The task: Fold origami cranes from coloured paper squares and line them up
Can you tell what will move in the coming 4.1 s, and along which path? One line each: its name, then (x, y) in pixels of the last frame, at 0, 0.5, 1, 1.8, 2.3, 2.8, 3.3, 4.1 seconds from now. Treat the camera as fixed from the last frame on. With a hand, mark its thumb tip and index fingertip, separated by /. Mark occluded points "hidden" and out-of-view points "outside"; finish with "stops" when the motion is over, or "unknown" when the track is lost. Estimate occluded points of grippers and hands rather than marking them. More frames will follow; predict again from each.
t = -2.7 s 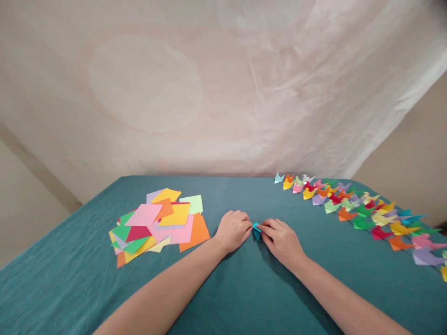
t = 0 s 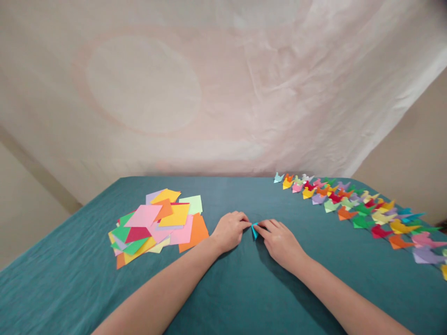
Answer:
left hand: (244, 229)/(253, 228) (243, 228)/(254, 226) (244, 229)/(257, 227) (245, 230)/(256, 229) (244, 230)/(258, 229) (244, 229)/(257, 227) (250, 231)/(257, 227) (251, 241)/(263, 239)
right hand: (265, 236)/(254, 228) (266, 235)/(253, 228) (266, 236)/(254, 231) (274, 244)/(253, 234) (284, 250)/(254, 241) (284, 250)/(256, 247) (281, 230)/(263, 227) (271, 234)/(257, 231)

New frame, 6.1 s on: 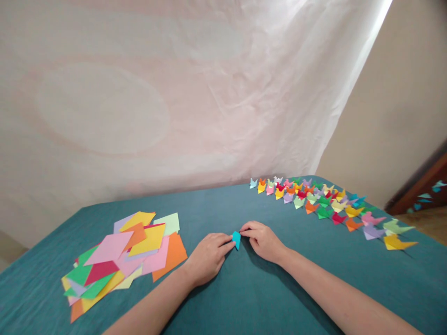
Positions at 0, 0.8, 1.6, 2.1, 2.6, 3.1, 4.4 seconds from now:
left hand: (226, 254)/(239, 246) (225, 255)/(238, 247) (225, 253)/(236, 243) (226, 254)/(236, 243) (226, 253)/(236, 243) (223, 253)/(236, 239) (227, 250)/(235, 237)
right hand: (252, 237)/(238, 238) (241, 245)/(231, 240) (239, 247)/(231, 242) (253, 250)/(236, 254) (250, 246)/(232, 239) (244, 243)/(234, 234) (241, 234)/(240, 238)

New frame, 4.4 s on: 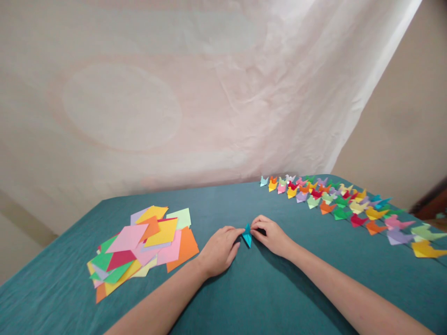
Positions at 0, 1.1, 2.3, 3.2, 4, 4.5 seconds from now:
left hand: (239, 245)/(247, 233) (243, 248)/(249, 239) (247, 256)/(250, 241) (249, 260)/(249, 240) (248, 257)/(250, 241) (247, 254)/(251, 240)
right hand: (252, 231)/(251, 235) (250, 228)/(252, 232) (250, 240)/(244, 236) (251, 237)/(243, 233) (250, 233)/(243, 228) (254, 242)/(247, 236)

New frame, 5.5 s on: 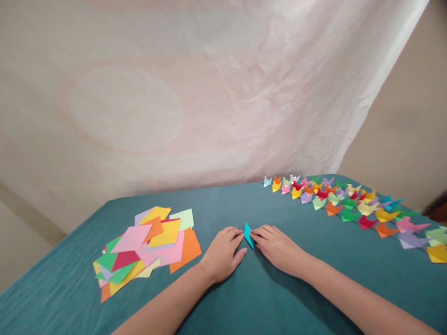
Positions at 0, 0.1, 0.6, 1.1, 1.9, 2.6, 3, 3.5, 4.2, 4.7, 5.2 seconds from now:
left hand: (247, 251)/(249, 238) (247, 251)/(249, 238) (247, 251)/(250, 238) (247, 252)/(250, 237) (247, 252)/(250, 238) (251, 258)/(252, 234) (254, 262)/(254, 235) (253, 263)/(255, 237) (252, 261)/(254, 239) (248, 252)/(248, 236) (248, 251)/(249, 235)

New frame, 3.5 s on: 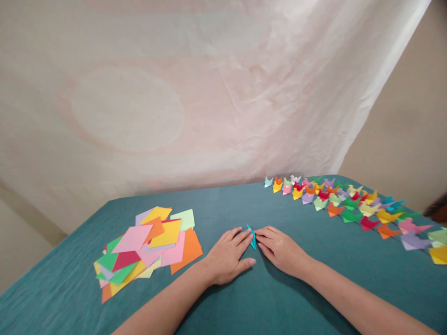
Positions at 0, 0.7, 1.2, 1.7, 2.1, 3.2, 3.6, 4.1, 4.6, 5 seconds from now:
left hand: (255, 264)/(256, 237) (254, 262)/(255, 240) (249, 253)/(249, 237) (249, 251)/(250, 236) (249, 250)/(250, 236) (252, 255)/(254, 234) (253, 259)/(256, 237) (254, 260)/(257, 239) (253, 264)/(258, 251) (252, 272)/(259, 256)

